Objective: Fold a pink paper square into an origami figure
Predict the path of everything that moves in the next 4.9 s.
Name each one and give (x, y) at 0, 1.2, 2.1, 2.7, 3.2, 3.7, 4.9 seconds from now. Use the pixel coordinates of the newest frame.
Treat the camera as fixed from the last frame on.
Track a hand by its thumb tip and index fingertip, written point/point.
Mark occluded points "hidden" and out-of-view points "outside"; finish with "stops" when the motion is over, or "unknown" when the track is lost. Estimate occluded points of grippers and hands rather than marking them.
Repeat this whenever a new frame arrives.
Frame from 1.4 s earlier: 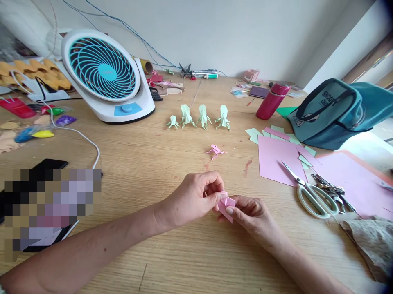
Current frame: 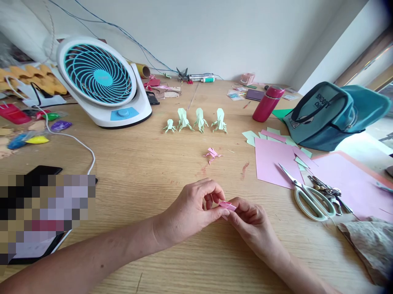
partly folded pink origami paper: (226, 207) (228, 213) (225, 210) (223, 208) (222, 208) (222, 214) (222, 203)
left hand: (233, 209)/(223, 206) (230, 211)/(227, 216) (233, 206)/(224, 212) (233, 210)/(219, 212) (231, 206)/(221, 212) (228, 202)/(222, 211) (229, 201)/(219, 202)

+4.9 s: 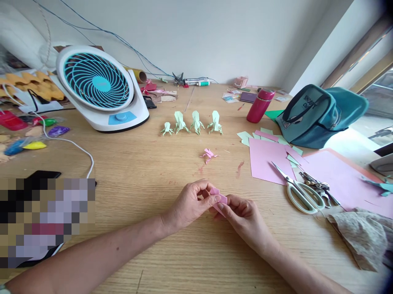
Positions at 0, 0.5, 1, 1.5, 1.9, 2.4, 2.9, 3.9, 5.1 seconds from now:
partly folded pink origami paper: (218, 200) (219, 198) (217, 198) (219, 198) (221, 190) (232, 189) (227, 187) (235, 194) (226, 191)
left hand: (224, 198)/(215, 200) (225, 193)/(215, 198) (220, 194)/(209, 192) (218, 196)/(211, 193) (221, 189)/(220, 193) (240, 187)/(231, 193) (231, 181)/(225, 190) (230, 185)/(226, 191) (223, 181)/(224, 189)
right hand: (215, 205)/(214, 214) (214, 206)/(214, 214) (215, 204)/(215, 211) (229, 206)/(218, 201) (228, 200)/(224, 195) (232, 188)/(239, 175) (234, 185)/(234, 183) (242, 188)/(231, 187) (231, 203)/(227, 195)

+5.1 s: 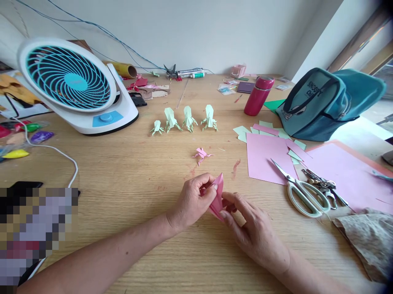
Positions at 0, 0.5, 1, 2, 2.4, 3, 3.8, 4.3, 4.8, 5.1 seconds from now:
partly folded pink origami paper: (217, 198) (214, 207) (213, 212) (220, 202) (220, 201) (224, 200) (218, 215) (218, 214) (220, 203) (222, 207)
left hand: (215, 185)/(215, 195) (215, 202)/(226, 203) (207, 211)/(224, 212) (221, 205)/(225, 209) (218, 202)/(219, 211) (219, 199)/(226, 207) (223, 199)/(220, 215) (221, 204)/(224, 214) (221, 190)/(226, 190) (226, 194)/(226, 197)
right hand: (223, 212)/(218, 203) (235, 201)/(222, 194) (235, 207)/(222, 203) (232, 201)/(230, 199) (232, 200)/(229, 201) (231, 199)/(230, 201) (230, 201)/(231, 203) (231, 201)/(232, 208) (227, 200)/(221, 204) (226, 202)/(223, 197)

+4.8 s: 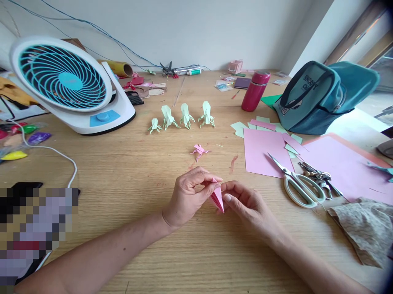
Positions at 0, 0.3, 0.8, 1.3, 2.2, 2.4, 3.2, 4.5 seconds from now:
partly folded pink origami paper: (217, 197) (219, 201) (221, 202) (224, 203) (225, 194) (224, 194) (227, 200) (221, 189)
left hand: (218, 184)/(223, 184) (223, 188)/(223, 191) (221, 192)/(228, 195) (221, 195)/(229, 208) (222, 186)/(225, 190) (225, 190)/(226, 194) (223, 198)/(224, 206) (220, 184)/(225, 184)
right hand: (223, 194)/(218, 197) (223, 195)/(221, 191) (226, 190)/(221, 191) (229, 188)/(224, 187) (230, 198)/(225, 200) (230, 198)/(225, 200) (232, 201)/(230, 205) (234, 191)/(235, 198)

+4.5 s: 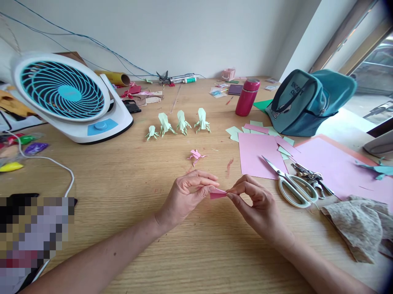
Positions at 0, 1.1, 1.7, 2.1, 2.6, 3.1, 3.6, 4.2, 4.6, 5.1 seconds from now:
partly folded pink origami paper: (217, 193) (218, 189) (221, 193) (221, 193) (218, 199) (220, 203) (222, 206) (225, 207) stops
left hand: (215, 187)/(221, 188) (217, 186)/(215, 188) (227, 204)/(219, 193) (216, 192)/(226, 186) (219, 191)/(227, 191) (215, 182)/(231, 197) (215, 185)/(233, 197) (218, 194)/(237, 193) (222, 201)/(234, 204) (231, 200)/(233, 212)
right hand: (229, 194)/(231, 201) (222, 196)/(227, 202) (224, 197)/(226, 202) (226, 194)/(225, 183) (229, 198)/(218, 186) (229, 197)/(220, 188) (231, 195)/(224, 195) (233, 192)/(231, 196) (228, 195)/(229, 200) (227, 196)/(223, 196)

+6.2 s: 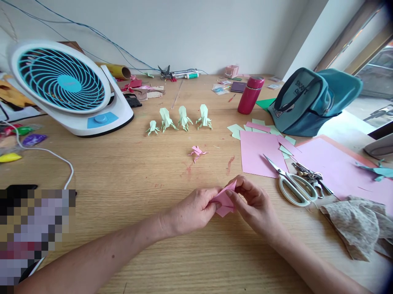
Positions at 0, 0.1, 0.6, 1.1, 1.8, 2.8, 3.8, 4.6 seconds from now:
partly folded pink origami paper: (225, 199) (225, 200) (218, 206) (219, 208) (219, 207) (219, 214) (222, 203) (222, 199)
left hand: (217, 205)/(230, 212) (217, 205)/(230, 211) (225, 187)/(236, 193) (230, 195)/(237, 208) (232, 201)/(238, 210) (236, 203)/(233, 216) (225, 194)/(234, 189) (230, 193)/(227, 183)
right hand: (228, 190)/(229, 196) (228, 190)/(230, 195) (226, 195)/(226, 200) (229, 193)/(229, 199) (231, 193)/(230, 202) (230, 195)/(230, 203) (235, 191)/(234, 194) (232, 208)/(223, 209)

